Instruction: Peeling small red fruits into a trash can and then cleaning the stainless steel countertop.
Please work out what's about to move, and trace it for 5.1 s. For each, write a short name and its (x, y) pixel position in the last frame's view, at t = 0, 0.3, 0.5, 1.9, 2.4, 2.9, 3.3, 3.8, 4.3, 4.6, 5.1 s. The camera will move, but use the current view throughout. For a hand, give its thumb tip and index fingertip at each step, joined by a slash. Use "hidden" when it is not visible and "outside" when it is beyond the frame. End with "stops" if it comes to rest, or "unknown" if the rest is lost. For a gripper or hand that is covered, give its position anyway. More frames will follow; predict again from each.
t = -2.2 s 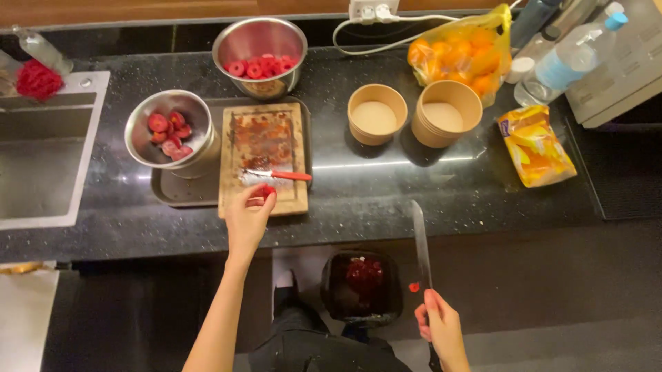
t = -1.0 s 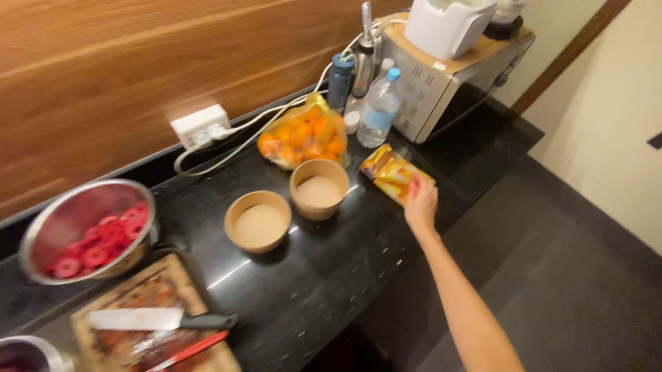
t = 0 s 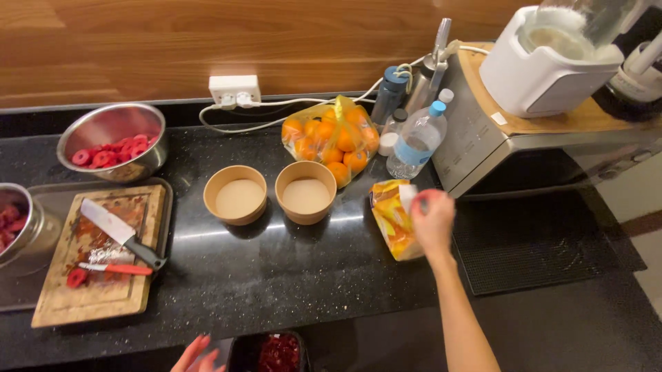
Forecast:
yellow tissue pack: (398, 220) (373, 247) (294, 342) (294, 342) outside (420, 242) hidden hidden hidden hidden hidden
white paper tissue: (409, 196) (295, 239) (286, 210) outside outside outside outside outside hidden hidden hidden
left hand: (206, 358)/(200, 339) (254, 297)/(271, 264) (269, 220)/(276, 208) outside unknown
right hand: (417, 202)/(421, 199) (325, 307)/(320, 278) (278, 261)/(281, 240) outside outside (418, 253)/(424, 229) (316, 230)/(315, 204) outside outside outside outside

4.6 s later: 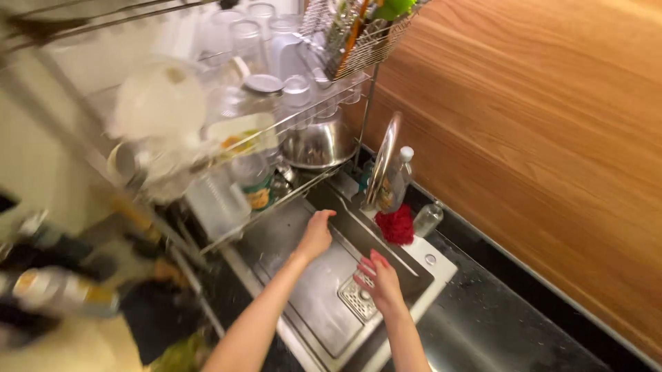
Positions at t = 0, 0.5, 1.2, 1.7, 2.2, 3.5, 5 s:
left hand: (325, 228)/(334, 212) (336, 222)/(345, 213) (338, 283)/(344, 279) (338, 290)/(342, 301) (344, 281)/(344, 281) outside outside
right hand: (375, 258)/(371, 252) (359, 266)/(352, 261) (340, 281)/(337, 278) (334, 303)/(337, 294) (348, 280)/(349, 288) outside outside

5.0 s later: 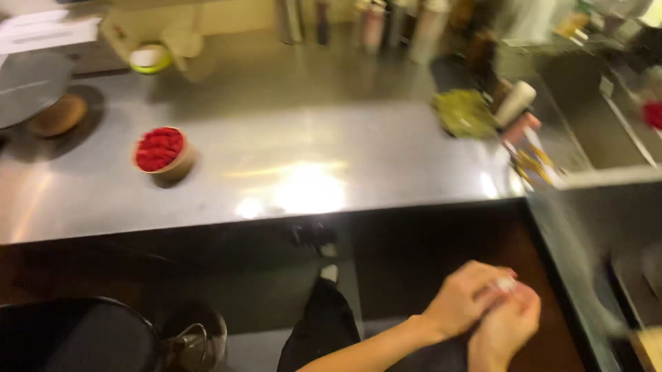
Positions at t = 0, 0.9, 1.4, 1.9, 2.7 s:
white paper tissue: (505, 283) (426, 336) (363, 147) (274, 174) (477, 170)
left hand: (498, 292)/(504, 278) (419, 329)/(425, 312) (267, 255)/(271, 245) (253, 236)/(257, 230) (271, 235)/(275, 228)
right hand: (508, 284)/(506, 285) (429, 338)/(429, 327) (357, 157)/(370, 142) (282, 193)/(280, 175) (437, 177)/(460, 167)

